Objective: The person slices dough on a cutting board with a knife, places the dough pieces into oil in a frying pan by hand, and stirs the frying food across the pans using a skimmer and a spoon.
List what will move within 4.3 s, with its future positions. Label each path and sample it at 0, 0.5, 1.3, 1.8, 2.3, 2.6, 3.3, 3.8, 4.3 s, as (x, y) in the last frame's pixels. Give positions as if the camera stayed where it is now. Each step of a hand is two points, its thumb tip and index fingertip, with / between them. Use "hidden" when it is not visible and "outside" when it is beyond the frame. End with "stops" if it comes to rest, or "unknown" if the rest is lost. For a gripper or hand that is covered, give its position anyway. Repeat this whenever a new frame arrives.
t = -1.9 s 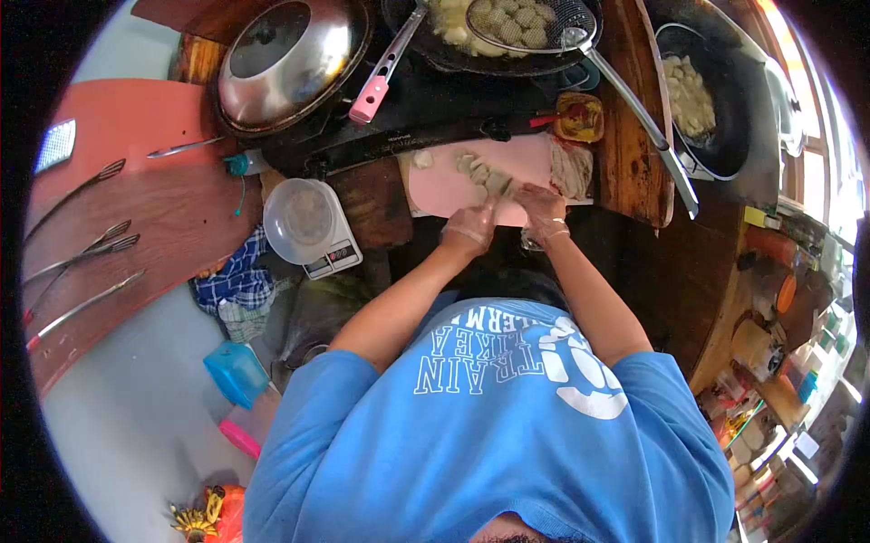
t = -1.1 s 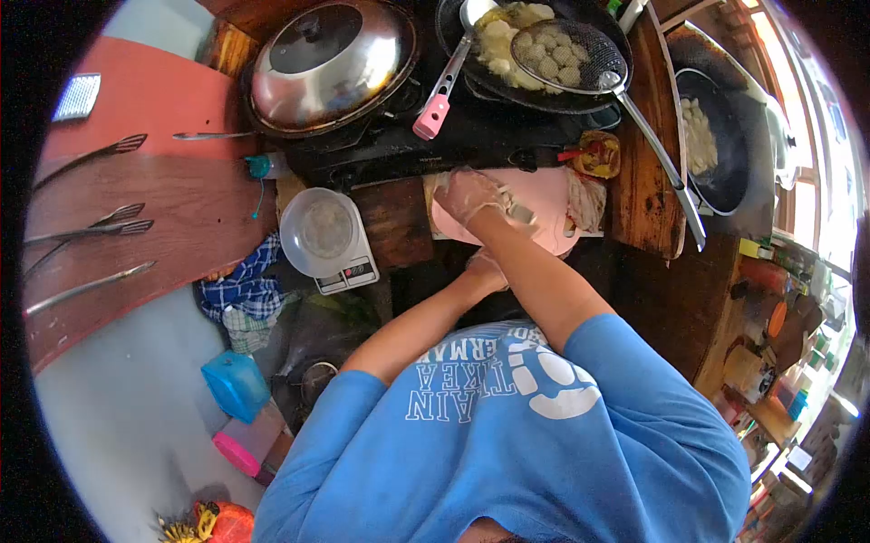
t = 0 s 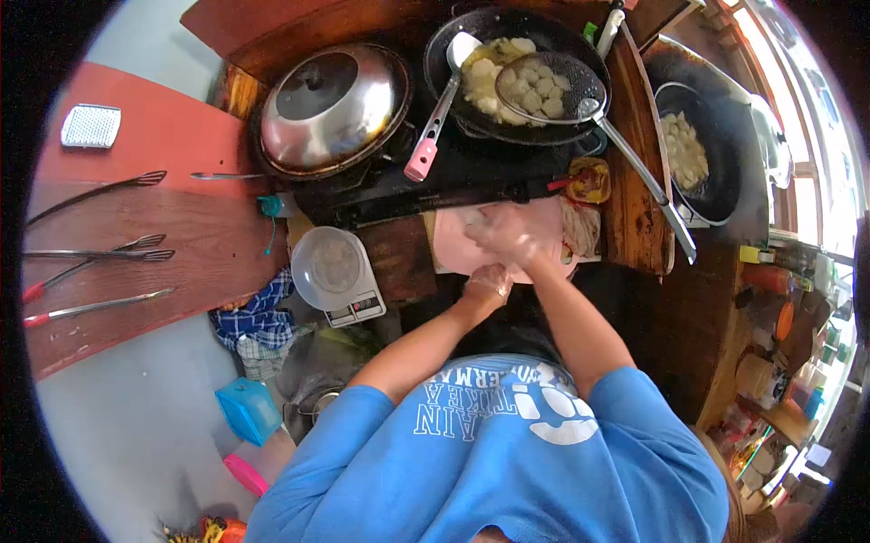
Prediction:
small kitchen knife: hidden (507, 252) (523, 255) (524, 260) (522, 256) (530, 258) (526, 258) (531, 257) (521, 249)
grey dough lump: (474, 219) (530, 247) (532, 250) (534, 251) (530, 249) (537, 251) (533, 251) (535, 250) (528, 244)
left hand: (506, 279)/(505, 272) (496, 277)/(506, 247) (515, 277)/(521, 249) (519, 276)/(526, 255) (513, 273)/(519, 251) (520, 277)/(523, 261) (514, 278)/(522, 254) (522, 276)/(526, 263) (512, 271)/(517, 253)
right hand: (466, 228)/(478, 222) (532, 255)/(538, 255) (536, 253)/(542, 245) (538, 254)/(543, 246) (539, 254)/(542, 246) (539, 252)/(543, 246) (539, 255)/(543, 247) (540, 253)/(542, 245) (527, 247)/(542, 240)

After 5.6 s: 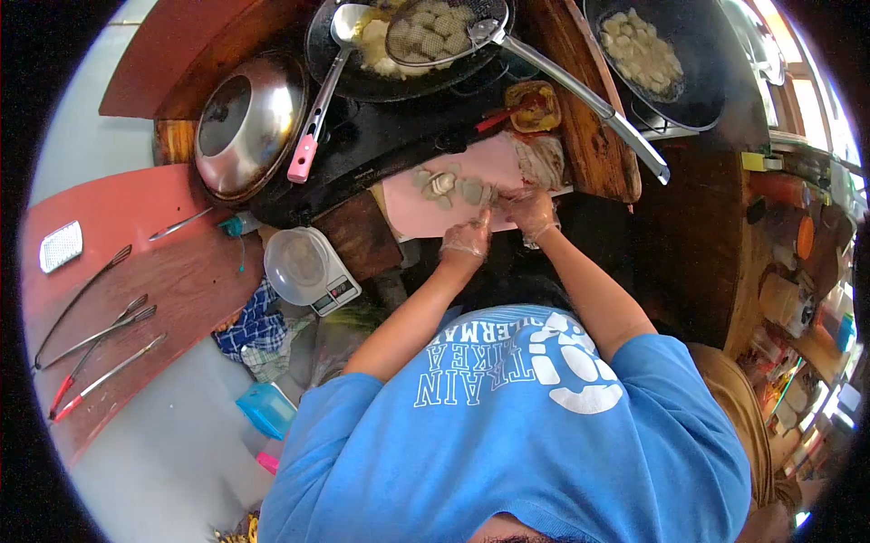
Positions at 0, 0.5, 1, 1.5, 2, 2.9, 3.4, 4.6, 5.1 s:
small kitchen knife: (487, 208) (487, 207) (489, 208) (492, 212) (488, 211) (363, 212) stops
handful of dough slices: (439, 183) (439, 183) (439, 183) (439, 183) (439, 183) (439, 183) (464, 179) (442, 193) (463, 227)
left hand: (482, 227)/(485, 206) (483, 223)/(483, 206) (483, 224)/(485, 202) (484, 230)/(488, 203) (479, 232)/(481, 207) (401, 212)/(402, 185) (463, 180)/(468, 166) (452, 205)/(453, 183) (485, 234)/(476, 212)
right hand: (499, 197)/(503, 192) (499, 198)/(505, 194) (499, 198)/(506, 194) (498, 198)/(507, 194) (499, 198)/(508, 193) (487, 206)/(489, 185) (469, 186)/(474, 171) (506, 265)/(501, 239) (661, 160)/(661, 162)

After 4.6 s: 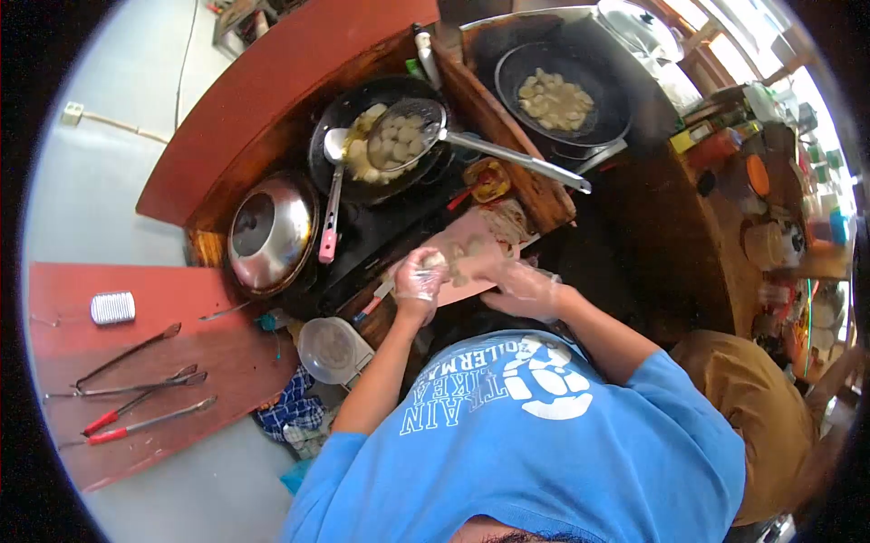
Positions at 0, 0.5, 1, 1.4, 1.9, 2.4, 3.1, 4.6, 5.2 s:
handful of dough slices: (432, 261) (449, 280) (469, 243) (581, 153) (602, 102) (598, 86) (579, 73) (579, 85) (593, 78)
left hand: (441, 266)/(437, 248) (467, 276)/(457, 263) (505, 246)/(490, 222) (627, 170)/(626, 149) (624, 112)/(627, 98) (625, 86)/(626, 75) (620, 73)/(610, 65) (636, 94)/(623, 80) (636, 75)/(626, 67)
right hand: (489, 295)/(481, 279) (602, 182)/(603, 183) (640, 216)/(639, 236) (639, 173)/(624, 168) (616, 88)/(610, 97) (622, 70)/(613, 68) (605, 77)/(601, 68) (614, 95)/(614, 86) (632, 87)/(632, 75)

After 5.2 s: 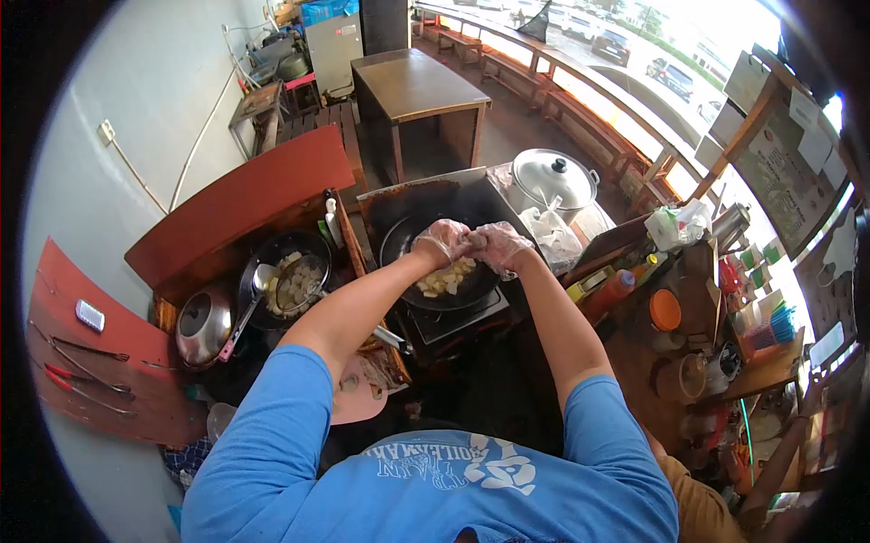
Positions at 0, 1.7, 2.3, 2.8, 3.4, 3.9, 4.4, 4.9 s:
handful of dough slices: (470, 242) (481, 248) (454, 278) (440, 270) stops
left hand: (471, 242)/(469, 234) (498, 261)/(494, 250) (462, 288)/(457, 279) (442, 265)/(458, 258) (325, 403)/(321, 383) (361, 385)/(356, 370) (347, 376)/(349, 365) (329, 372)/(328, 365)
right hand: (467, 254)/(475, 241) (495, 243)/(484, 246) (540, 330)/(524, 328) (515, 376)/(499, 374) (404, 396)/(404, 399) (414, 419)/(416, 419) (415, 417)/(417, 418) (346, 394)/(348, 397)

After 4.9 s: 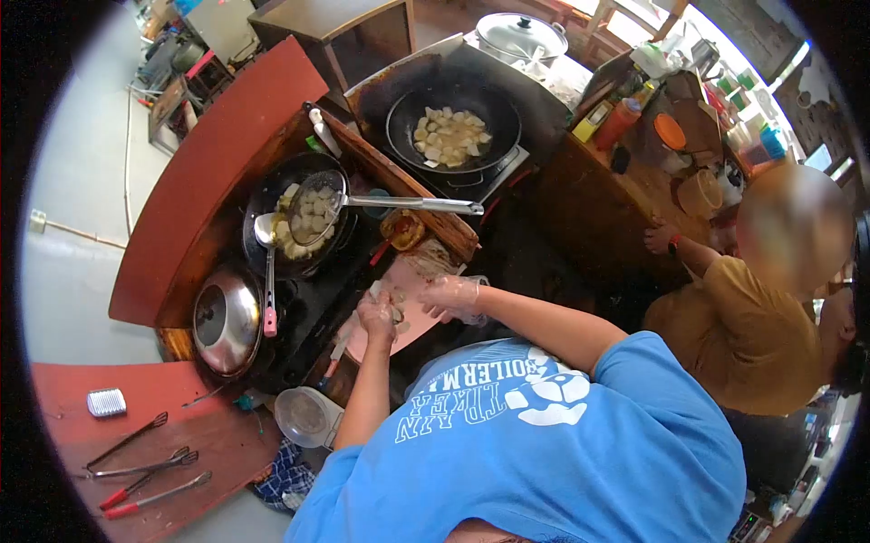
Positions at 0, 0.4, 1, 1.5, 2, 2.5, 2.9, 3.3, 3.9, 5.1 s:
handful of dough slices: (386, 299) (439, 201) (544, 148) (512, 121) (504, 114) (508, 107) (503, 108) (505, 106) (507, 104) (481, 120)
left hand: (388, 285)/(381, 280) (462, 195)/(448, 188) (567, 145)/(558, 132) (514, 121)/(507, 111) (507, 120)/(505, 107) (519, 110)/(516, 108) (501, 106)/(496, 105) (507, 104)/(499, 102) (511, 96)/(496, 94) (469, 130)/(463, 129)
right hand: (424, 293)/(423, 299) (443, 193)/(433, 205) (534, 143)/(533, 145) (529, 112)/(521, 128) (507, 99)/(506, 107) (509, 97)/(517, 113) (517, 115)/(506, 108) (509, 116)/(500, 109) (512, 109)/(501, 100) (497, 121)/(504, 123)

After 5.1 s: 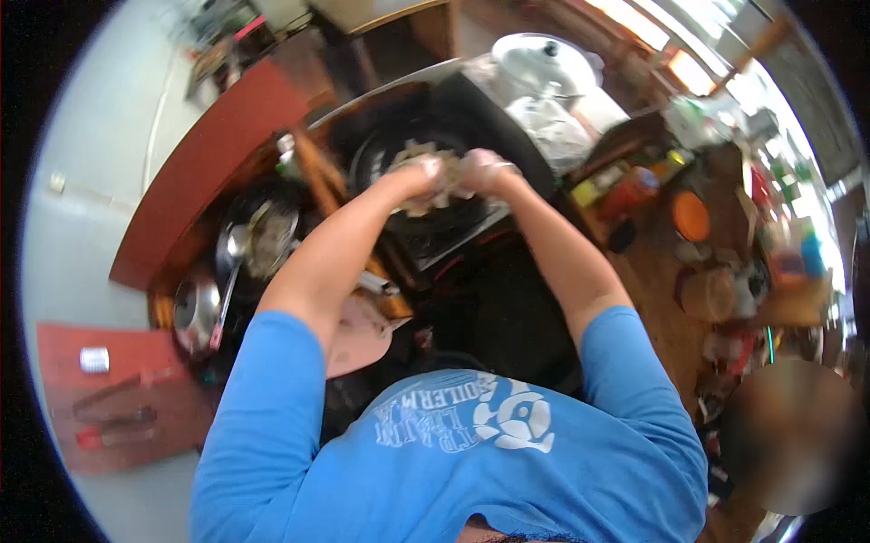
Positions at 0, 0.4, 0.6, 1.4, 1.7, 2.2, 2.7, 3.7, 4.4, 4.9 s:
handful of dough slices: (450, 171) (406, 182) (416, 155) (452, 272) (461, 280) (460, 276) (465, 252) (430, 172) (427, 186) (427, 186)
left hand: (436, 181)/(429, 179) (428, 190)/(413, 175) (436, 173)/(427, 159) (467, 305)/(481, 283) (469, 312)/(481, 293) (470, 302)/(476, 284) (477, 274)/(482, 265) (441, 179)/(433, 170) (387, 126)/(377, 102) (294, 361)/(291, 355)
right hand: (463, 178)/(472, 181) (474, 168)/(473, 167) (465, 161)/(461, 160) (475, 291)/(456, 274) (480, 300)/(459, 287) (488, 295)/(467, 292) (503, 262)/(483, 258) (513, 263)/(513, 272) (486, 212)/(475, 208) (438, 173)/(445, 172)

